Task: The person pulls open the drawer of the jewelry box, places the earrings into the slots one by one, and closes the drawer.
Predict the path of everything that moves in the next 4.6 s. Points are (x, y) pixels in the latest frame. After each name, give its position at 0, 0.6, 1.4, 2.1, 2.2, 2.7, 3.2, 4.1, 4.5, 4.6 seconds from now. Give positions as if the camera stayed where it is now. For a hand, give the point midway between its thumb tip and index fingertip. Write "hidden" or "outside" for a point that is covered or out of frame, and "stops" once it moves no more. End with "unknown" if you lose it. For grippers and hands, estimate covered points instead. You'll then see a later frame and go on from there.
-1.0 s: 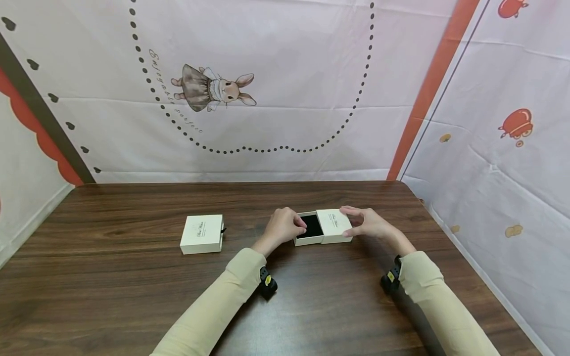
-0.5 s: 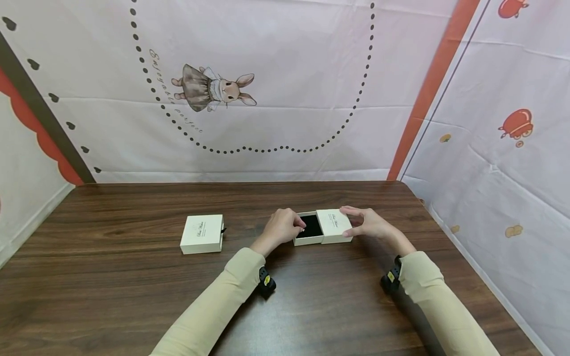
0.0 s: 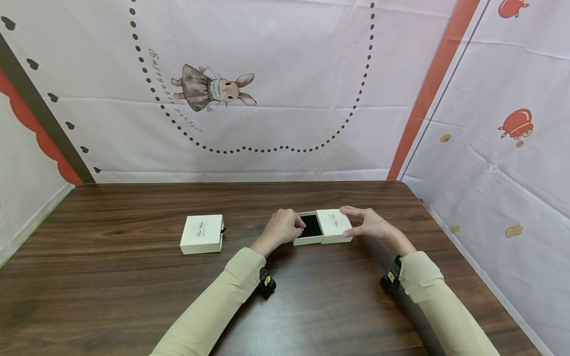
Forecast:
left hand: (299, 229) (302, 231) (301, 232) (301, 230) (301, 230) (305, 230) (311, 230) (310, 227) (300, 223) (299, 223)

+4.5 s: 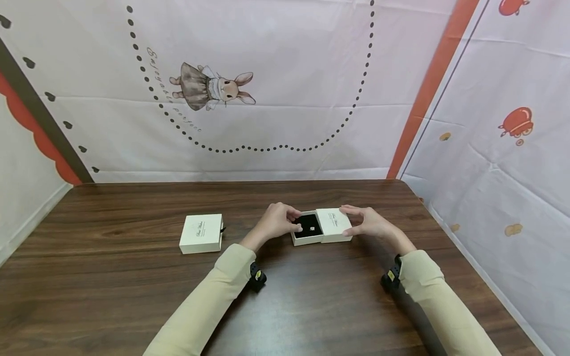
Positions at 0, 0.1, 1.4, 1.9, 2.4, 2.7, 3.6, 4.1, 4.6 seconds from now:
left hand: (299, 223) (298, 223) (289, 224) (290, 229) (295, 229) (299, 228) (304, 232) (309, 232) (316, 231)

